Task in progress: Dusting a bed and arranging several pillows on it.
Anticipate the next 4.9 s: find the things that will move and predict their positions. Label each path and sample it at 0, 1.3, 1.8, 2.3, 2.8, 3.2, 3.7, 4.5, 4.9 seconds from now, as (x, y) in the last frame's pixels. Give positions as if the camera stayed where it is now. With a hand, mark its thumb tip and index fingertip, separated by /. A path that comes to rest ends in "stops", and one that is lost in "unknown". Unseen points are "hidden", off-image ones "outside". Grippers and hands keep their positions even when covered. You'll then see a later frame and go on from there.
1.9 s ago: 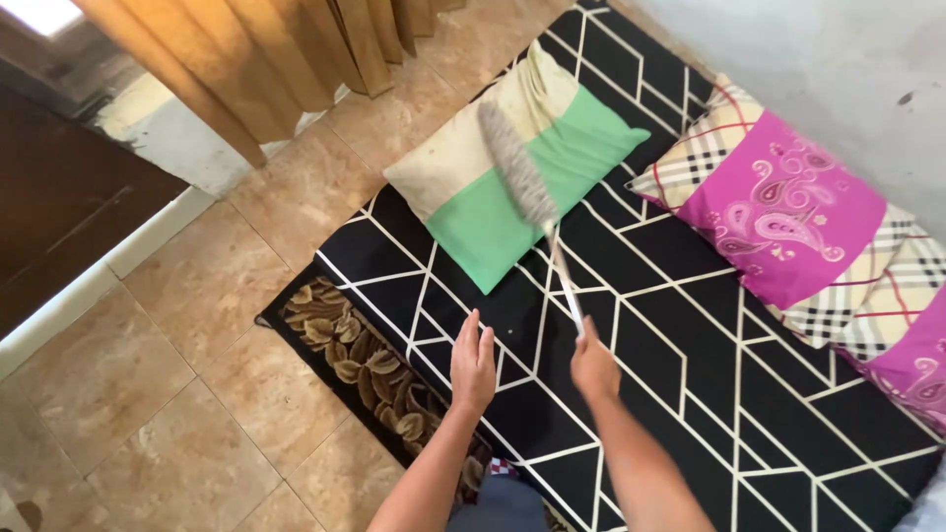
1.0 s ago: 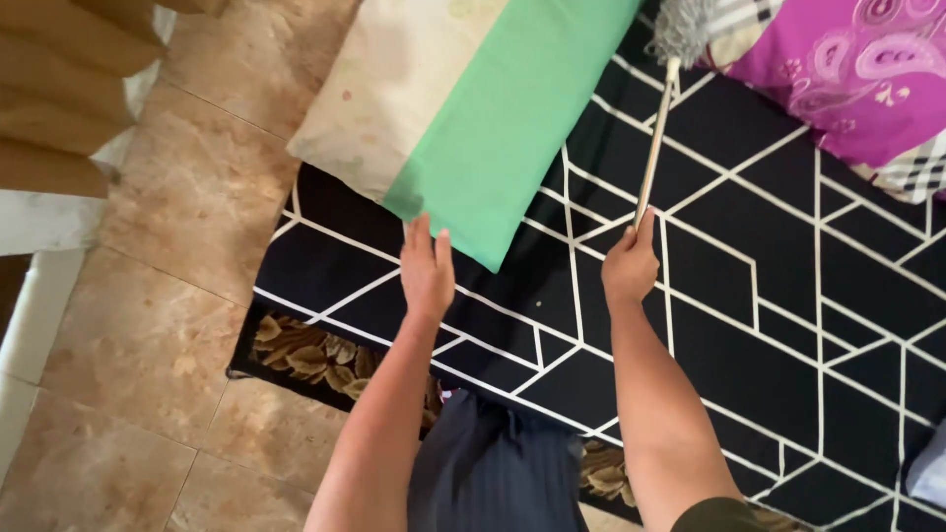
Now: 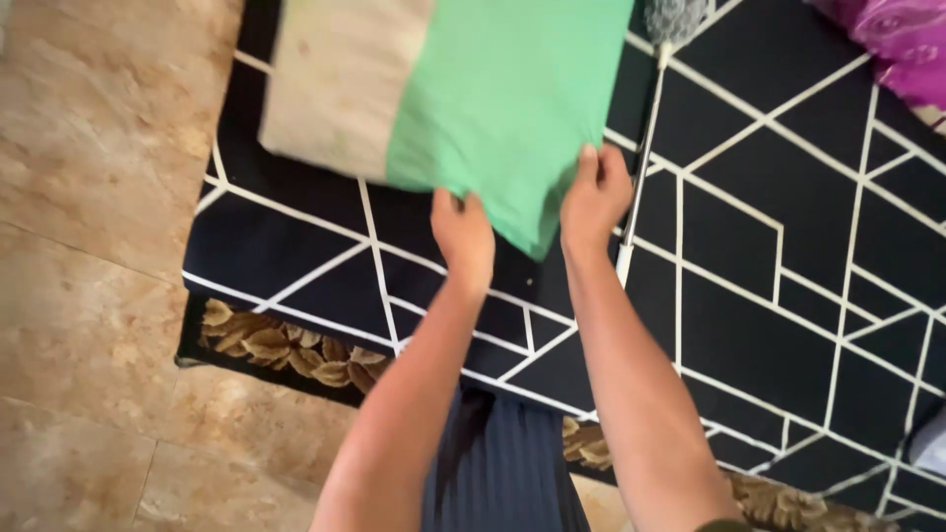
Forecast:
grey fluffy duster with long handle: (662, 65) (723, 102) (759, 403) outside outside outside outside outside outside
green and cream pillow: (451, 96) (468, 43) stops
left hand: (471, 191)/(466, 176) (561, 347)/(531, 326) outside/(619, 513) outside outside outside outside outside outside
right hand: (583, 152)/(575, 165) (671, 286)/(680, 274) (761, 474)/(762, 439) outside outside outside outside outside outside

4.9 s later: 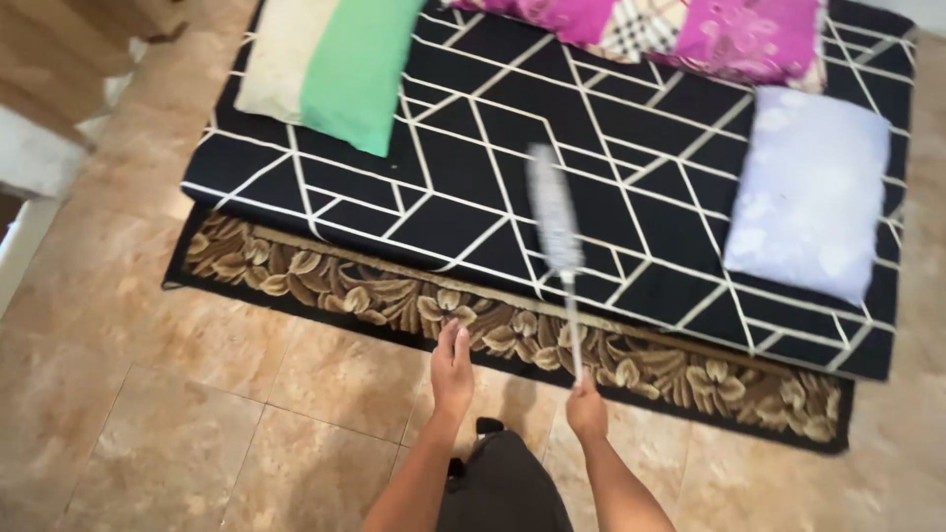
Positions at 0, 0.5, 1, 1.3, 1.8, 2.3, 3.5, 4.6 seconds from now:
grey fluffy duster with long handle: (566, 270) (568, 263) (795, 424) (856, 366) (937, 409) (900, 257) outside outside
left hand: (463, 331)/(459, 319) (564, 342)/(560, 327) (705, 364)/(695, 352) (777, 383)/(765, 370) (832, 368)/(816, 356) (903, 288)/(879, 282) outside outside
right hand: (578, 385)/(585, 368) (585, 386)/(594, 362) (732, 495)/(740, 489) (789, 469)/(799, 457) (854, 469)/(858, 461) (872, 350)/(873, 340) outside outside

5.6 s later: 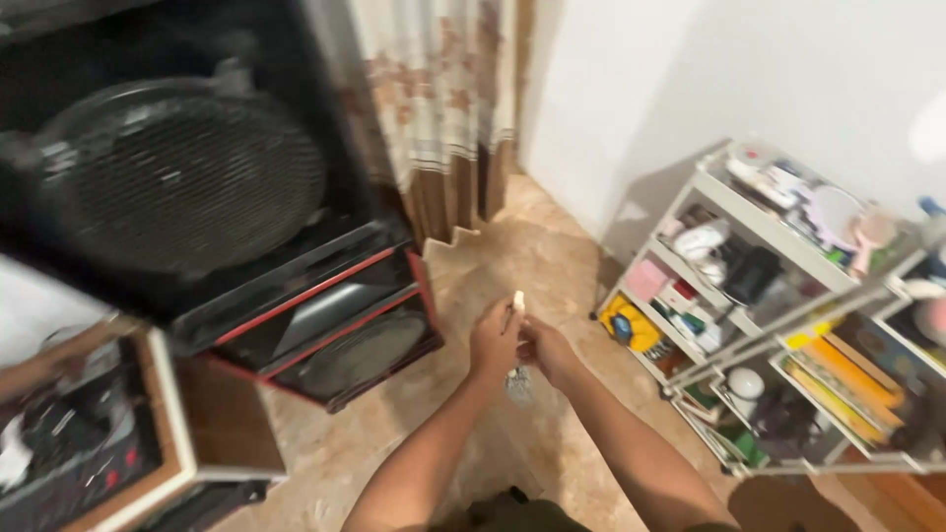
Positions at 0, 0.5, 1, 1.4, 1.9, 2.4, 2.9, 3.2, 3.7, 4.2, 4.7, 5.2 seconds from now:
grey fluffy duster with long handle: (517, 369) (555, 320) (518, 258) (485, 260) (490, 280) (520, 264) (532, 277) (563, 270) hidden hidden hidden hidden
left hand: (520, 310)/(513, 298) (563, 253)/(562, 244) (533, 208)/(534, 202) (509, 211)/(509, 206) (511, 240)/(512, 234) (532, 247)/(534, 243) (554, 243)/(558, 237) (578, 284)/(575, 275) (669, 340)/(676, 355) (776, 453)/(787, 481) outside outside
right hand: (526, 317)/(508, 319) (561, 283)/(556, 274) (533, 229)/(530, 227) (532, 229)/(531, 226) (534, 234)/(536, 231) (554, 242)/(556, 239) (591, 251)/(596, 248) (623, 280)/(630, 278) (690, 406)/(705, 408) outside outside outside

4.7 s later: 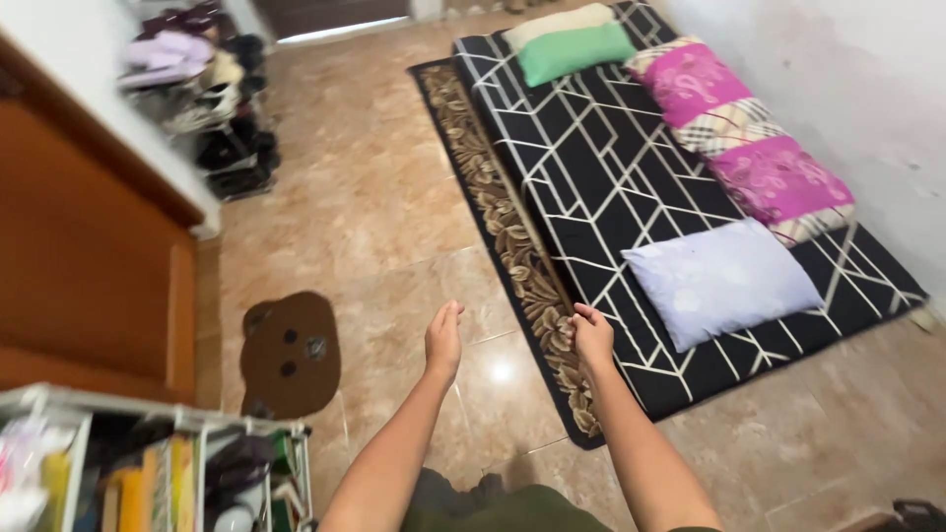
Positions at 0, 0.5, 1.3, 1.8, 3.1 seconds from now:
left hand: (452, 306)/(460, 305) (461, 221)/(471, 225) (468, 168)/(477, 171) (474, 160)/(482, 164) (471, 145)/(481, 148)
right hand: (575, 314)/(574, 304) (569, 282)/(573, 275) (558, 223)/(564, 218) (566, 213)/(570, 210) (572, 203)/(579, 199)

